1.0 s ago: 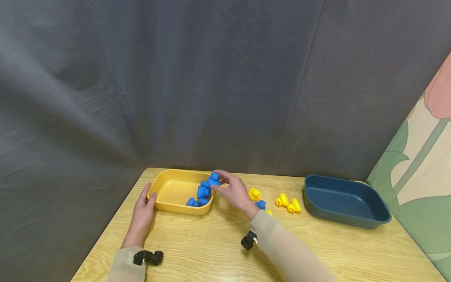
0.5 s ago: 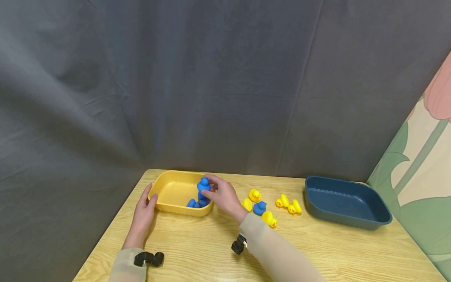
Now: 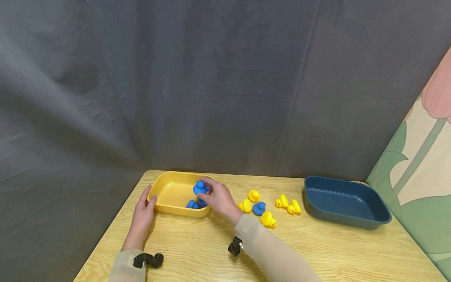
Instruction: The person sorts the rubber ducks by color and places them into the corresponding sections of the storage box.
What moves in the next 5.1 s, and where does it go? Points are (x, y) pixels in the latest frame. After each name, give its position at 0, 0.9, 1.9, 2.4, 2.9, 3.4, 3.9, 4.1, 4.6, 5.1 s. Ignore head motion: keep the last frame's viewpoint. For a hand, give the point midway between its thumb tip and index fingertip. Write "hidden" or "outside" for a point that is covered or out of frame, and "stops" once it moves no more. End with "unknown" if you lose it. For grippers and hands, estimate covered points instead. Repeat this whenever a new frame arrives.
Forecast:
blue rubber duck: (200, 188) (183, 193) stops
blue rubber duck: (259, 208) (259, 208) (259, 208) (259, 208) (259, 208) (259, 208) (258, 208) (259, 208) (260, 199) (255, 191)
right hand: (203, 187) (216, 183) (260, 188) (266, 196) (265, 200) (265, 203) (266, 205) (266, 205) (267, 199) (263, 194)

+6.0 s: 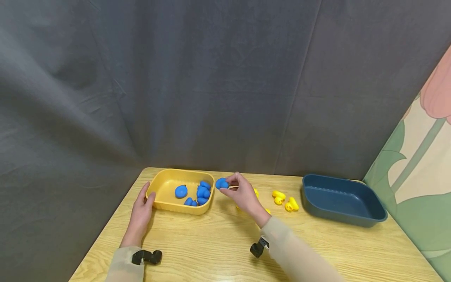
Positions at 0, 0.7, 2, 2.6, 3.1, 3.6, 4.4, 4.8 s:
blue rubber duck: (222, 184) (201, 190) (190, 194) stops
left hand: (155, 187) (155, 188) (153, 186) (152, 181) (173, 177) (202, 182) (247, 195) (260, 201)
right hand: (229, 187) (207, 190) (212, 188) (225, 187) (242, 188) (263, 194) (312, 200) (333, 200)

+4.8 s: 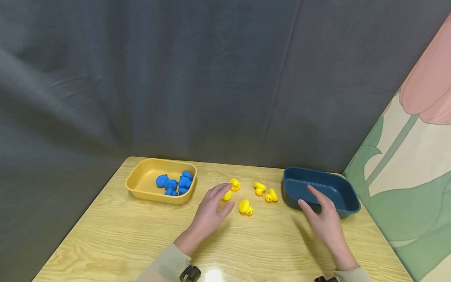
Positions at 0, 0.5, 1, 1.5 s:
left hand: (238, 193) (250, 199) (254, 204) (257, 208)
right hand: (308, 194) (332, 191) (350, 192) (353, 194)

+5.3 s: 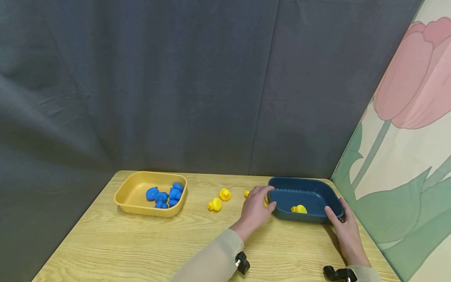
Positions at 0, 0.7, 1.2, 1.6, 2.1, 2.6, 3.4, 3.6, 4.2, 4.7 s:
yellow rubber duck: (215, 204) (215, 204) (215, 204) (215, 204) (215, 204) (215, 204) (218, 201) (222, 197) (236, 190) (253, 189)
left hand: (280, 195) (248, 191) (228, 192) (223, 198) (222, 202) (222, 203) (225, 201) (228, 197) (242, 191) (259, 190)

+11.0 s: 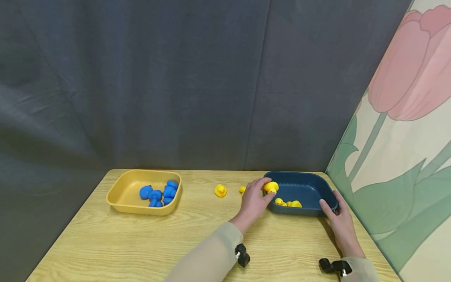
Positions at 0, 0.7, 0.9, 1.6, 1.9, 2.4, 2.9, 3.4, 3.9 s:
yellow rubber duck: (271, 187) (280, 193) stops
left hand: (278, 186) (272, 183) (268, 183) (254, 187) (254, 190) (254, 192) stops

